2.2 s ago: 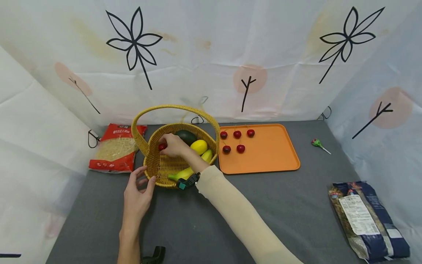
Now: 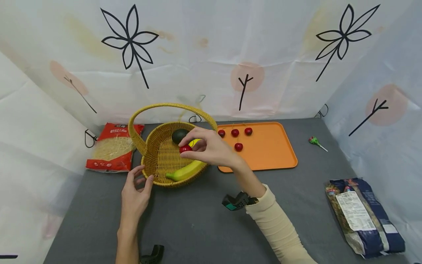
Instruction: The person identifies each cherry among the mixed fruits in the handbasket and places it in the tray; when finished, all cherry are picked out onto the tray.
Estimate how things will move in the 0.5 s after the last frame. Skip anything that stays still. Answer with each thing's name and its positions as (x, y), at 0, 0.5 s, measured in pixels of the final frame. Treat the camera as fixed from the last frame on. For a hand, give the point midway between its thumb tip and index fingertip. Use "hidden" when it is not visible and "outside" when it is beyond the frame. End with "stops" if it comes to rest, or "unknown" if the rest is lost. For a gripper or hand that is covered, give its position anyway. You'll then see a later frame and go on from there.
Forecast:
red cherry: (185, 150) (234, 140)
right hand: (180, 153) (233, 143)

